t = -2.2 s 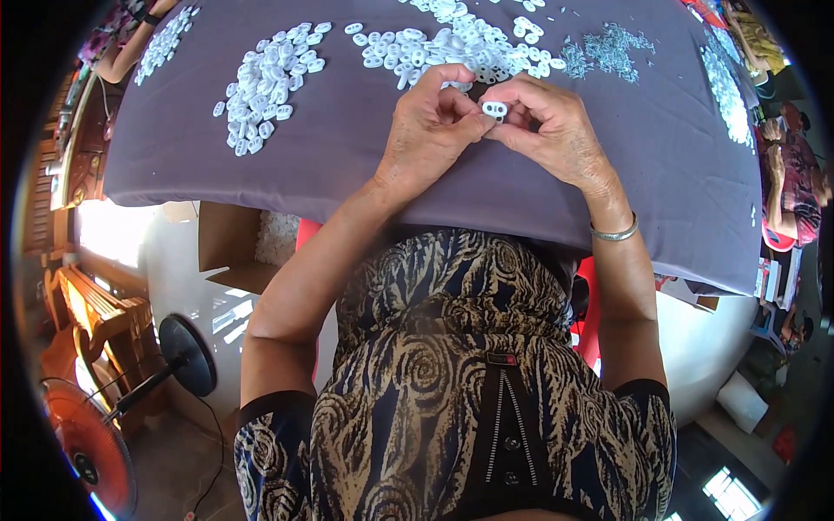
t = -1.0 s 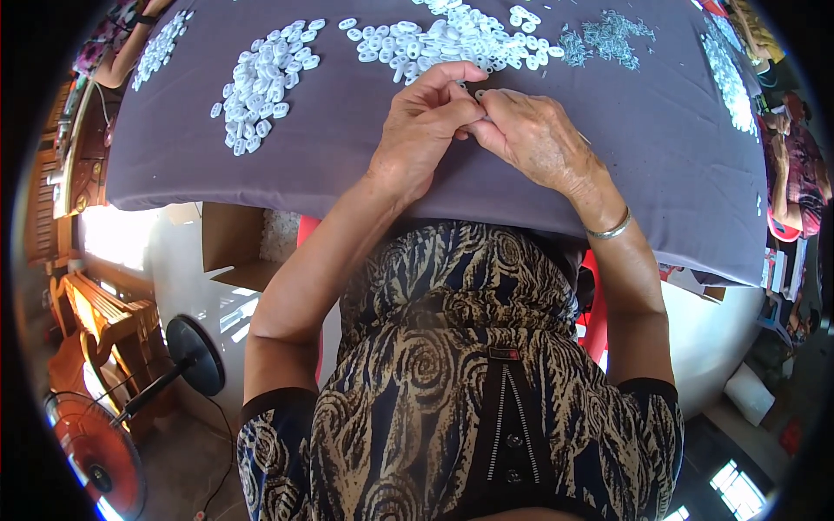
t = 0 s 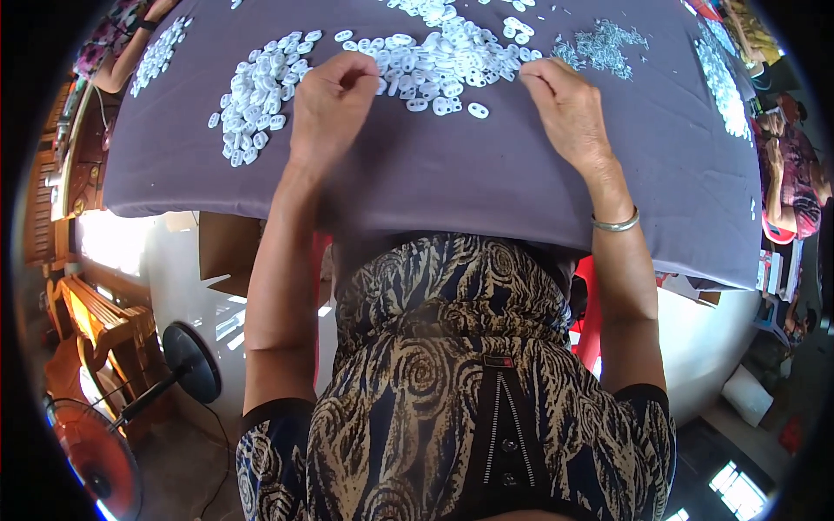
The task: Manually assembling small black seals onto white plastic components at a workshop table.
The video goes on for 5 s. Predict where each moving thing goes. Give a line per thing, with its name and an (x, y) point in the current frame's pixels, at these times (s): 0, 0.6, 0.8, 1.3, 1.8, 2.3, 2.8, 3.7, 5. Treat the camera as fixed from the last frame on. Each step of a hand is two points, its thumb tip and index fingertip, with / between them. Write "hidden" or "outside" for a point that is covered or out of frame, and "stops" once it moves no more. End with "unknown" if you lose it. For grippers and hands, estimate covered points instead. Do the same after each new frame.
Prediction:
small white plastic insert: hidden hidden hidden hidden (446, 87) (462, 103) (464, 105) (465, 111) (471, 107)
left hand: (373, 77)/(378, 74) (318, 86)/(320, 82) (335, 80)/(336, 72) (399, 94)/(407, 82) (439, 104)/(438, 82) (463, 109)/(458, 84) (459, 107)/(458, 83) (459, 112)/(454, 87) (466, 108)/(455, 82)
right hand: (525, 75)/(528, 71) (513, 80)/(522, 76) (511, 78)/(518, 74) (459, 105)/(462, 90) (464, 98)/(465, 90) (469, 91)/(465, 88) (474, 102)/(469, 106) (539, 85)/(540, 81) (467, 92)/(467, 95)

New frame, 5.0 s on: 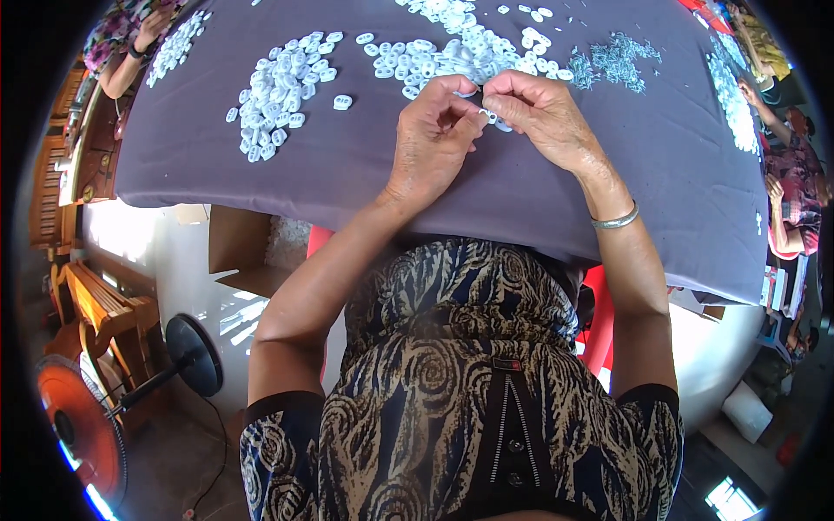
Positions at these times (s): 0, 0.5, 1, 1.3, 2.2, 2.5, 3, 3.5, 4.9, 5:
small white plastic insert: (489, 116) (479, 112) (475, 107) (471, 104) (492, 121) (492, 123) stops
white oval two-hole plastic shell: (504, 125) (504, 125) (504, 125) (501, 126) (503, 101) (499, 104) (499, 103) (491, 114) (483, 115) (483, 119)
left hand: (484, 117)/(474, 90) (479, 117)/(467, 95) (470, 110)/(456, 88) (464, 106)/(450, 86) (484, 123)/(476, 97) (484, 125)/(476, 97) (485, 125)/(478, 99) (484, 123)/(474, 96) stops
right hand: (486, 100)/(485, 103) (479, 107)/(489, 112) (510, 98)/(512, 95) (505, 132)/(503, 117) (508, 94)/(496, 92) (503, 98)/(490, 93) (503, 100)/(493, 92) (495, 108)/(485, 101) (480, 133)/(488, 106) (481, 136)/(492, 115)

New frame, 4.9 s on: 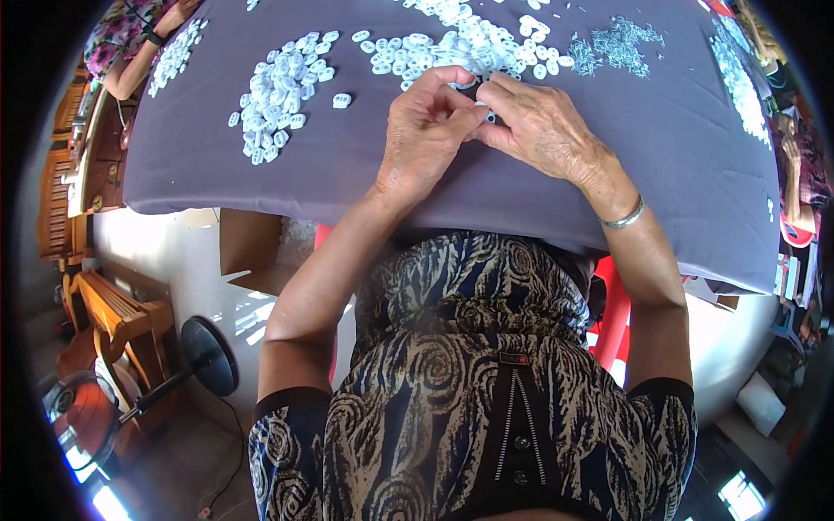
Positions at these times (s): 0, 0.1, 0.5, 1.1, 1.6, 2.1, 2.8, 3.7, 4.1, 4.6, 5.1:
white oval two-hole plastic shell: (483, 107) (484, 111) (484, 127) (438, 98) hidden hidden hidden hidden hidden hidden hidden
left hand: (480, 108)/(475, 80) (482, 111)/(479, 84) (483, 120)/(487, 89) (428, 90)/(434, 75) (352, 81)/(358, 63) (445, 85)/(470, 62) (415, 126)/(445, 105) (443, 115)/(471, 98) (445, 114)/(471, 105) (460, 115)/(486, 96) (459, 119)/(477, 103)
right hand: (483, 125)/(489, 98) (484, 128)/(494, 106) (472, 140)/(493, 128) (475, 119)/(506, 108) (532, 58)/(543, 82) (516, 69)/(531, 78) (529, 86)/(519, 71) (511, 86)/(508, 80) (527, 80)/(529, 73) (514, 92)/(514, 83) (493, 104)/(496, 96)

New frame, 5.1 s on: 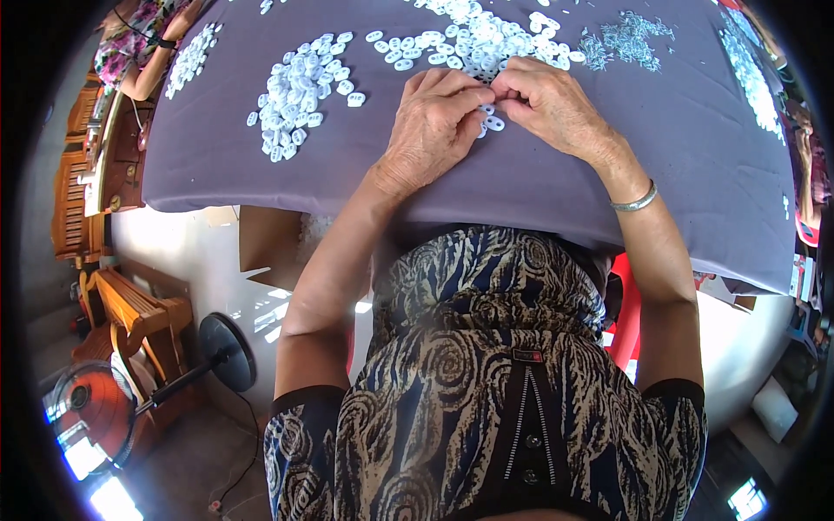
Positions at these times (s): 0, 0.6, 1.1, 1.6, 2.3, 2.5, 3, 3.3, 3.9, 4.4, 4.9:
small white plastic insert: hidden (495, 96) (490, 94) (489, 99) (474, 98) (468, 93) stops
left hand: (473, 116)/(490, 99) (487, 107)/(493, 75) (485, 102)/(476, 70) (486, 105)/(479, 72) (468, 101)/(463, 71) (462, 98)/(456, 70) stops
right hand: (507, 100)/(509, 92) (509, 94)/(514, 88) (505, 97)/(500, 91) (503, 101)/(498, 102) (527, 63)/(527, 63) (613, 50)/(614, 46) (584, 53)/(585, 47) (567, 56)/(567, 47) (605, 47)/(606, 42) (596, 56)/(599, 56) (587, 49)/(585, 44)

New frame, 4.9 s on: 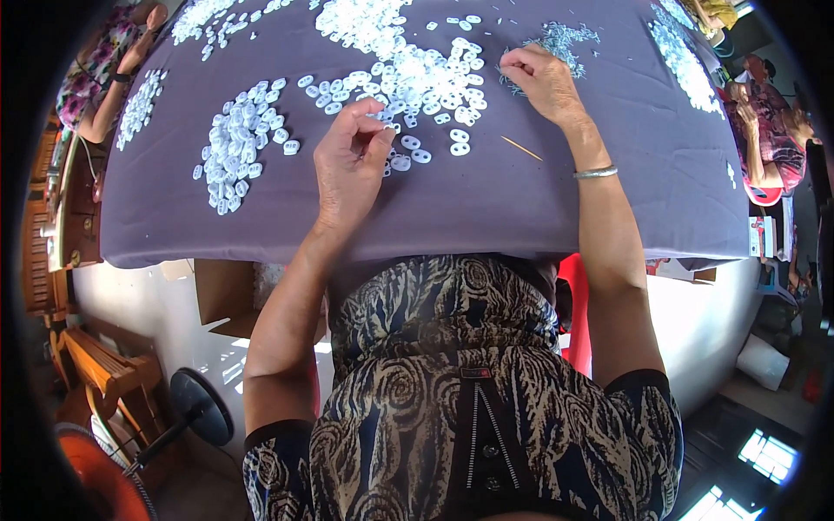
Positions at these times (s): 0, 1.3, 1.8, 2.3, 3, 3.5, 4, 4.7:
small white plastic insert: (392, 128) (393, 129) (392, 129) (392, 128) (424, 133) (442, 150) stops
left hand: (387, 134)/(384, 109) (387, 133)/(381, 109) (386, 135)/(381, 109) (386, 134)/(381, 110) (417, 139)/(408, 111) (432, 154)/(429, 118) stops
right hand: (511, 67)/(509, 63) (533, 68)/(537, 67) (525, 81)/(531, 79) (534, 69)/(535, 67) (478, 93)/(478, 97) (448, 129)/(456, 128) (448, 134)/(460, 134) (445, 136)/(454, 134)

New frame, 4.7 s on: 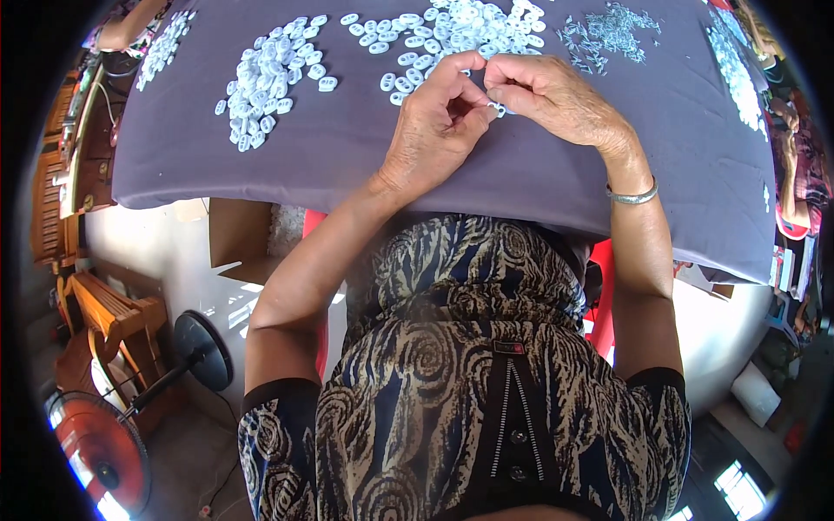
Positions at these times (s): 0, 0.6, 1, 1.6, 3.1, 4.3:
small white plastic insert: (498, 109) (493, 107) (490, 103) (486, 93) (443, 66) hidden
left hand: (487, 112)/(483, 65) (483, 107)/(476, 68) (483, 104)/(465, 58) (481, 99)/(462, 56) (439, 73)/(434, 40) (406, 86)/(400, 59)
right hand: (499, 92)/(509, 92) (487, 96)/(508, 98) (484, 95)/(501, 96) (500, 91)/(504, 95) (531, 74)/(529, 73) (499, 114)/(493, 93)

